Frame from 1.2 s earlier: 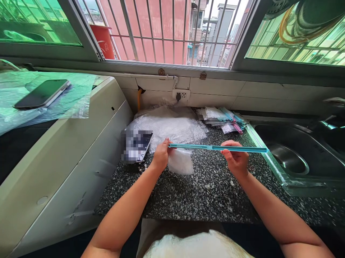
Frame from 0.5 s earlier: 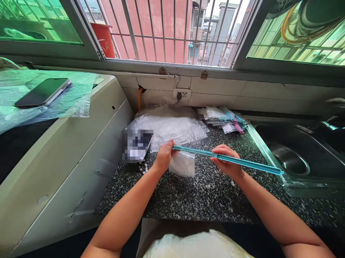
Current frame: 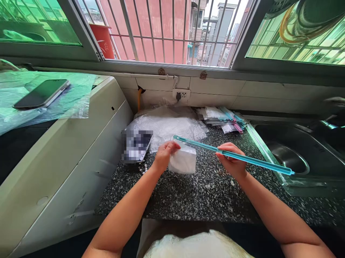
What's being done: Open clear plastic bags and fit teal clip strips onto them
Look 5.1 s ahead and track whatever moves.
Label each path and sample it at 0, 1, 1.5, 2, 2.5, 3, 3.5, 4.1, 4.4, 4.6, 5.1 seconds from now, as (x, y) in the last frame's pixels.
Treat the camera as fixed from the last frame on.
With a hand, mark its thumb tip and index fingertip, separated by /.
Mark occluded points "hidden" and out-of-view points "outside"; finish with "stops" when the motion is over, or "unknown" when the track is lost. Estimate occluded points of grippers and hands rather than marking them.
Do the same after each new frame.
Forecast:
teal hinged clip strip: (227, 153) (222, 155) (222, 156) (221, 158) (220, 158) (217, 159) (212, 155) (196, 157) stops
left hand: (176, 141)/(179, 149) (182, 151)/(171, 129) (184, 149)/(174, 132) (185, 151)/(183, 149) (185, 151)/(184, 152) (186, 151)/(185, 151) (184, 149)/(182, 150) (186, 152)/(181, 156) (186, 152)/(182, 156) (187, 153)/(184, 155) (188, 154)/(185, 155)
right hand: (216, 152)/(217, 151) (212, 154)/(213, 152) (212, 155)/(213, 153) (211, 156)/(212, 154) (210, 157)/(211, 155) (208, 158)/(209, 157) (212, 159)/(211, 153) (207, 169)/(203, 163) (208, 168)/(203, 162) (207, 170)/(201, 165) (207, 168)/(201, 161)

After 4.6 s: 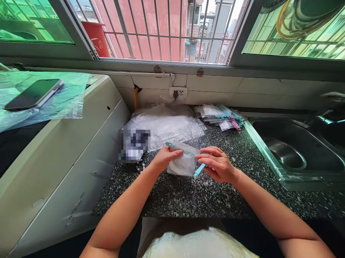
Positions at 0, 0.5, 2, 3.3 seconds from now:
teal hinged clip strip: (192, 155) (192, 154) (186, 151) (185, 151)
right hand: (204, 168)/(198, 163) (205, 166)/(198, 159) (201, 157)/(197, 154) (200, 156)/(196, 153)

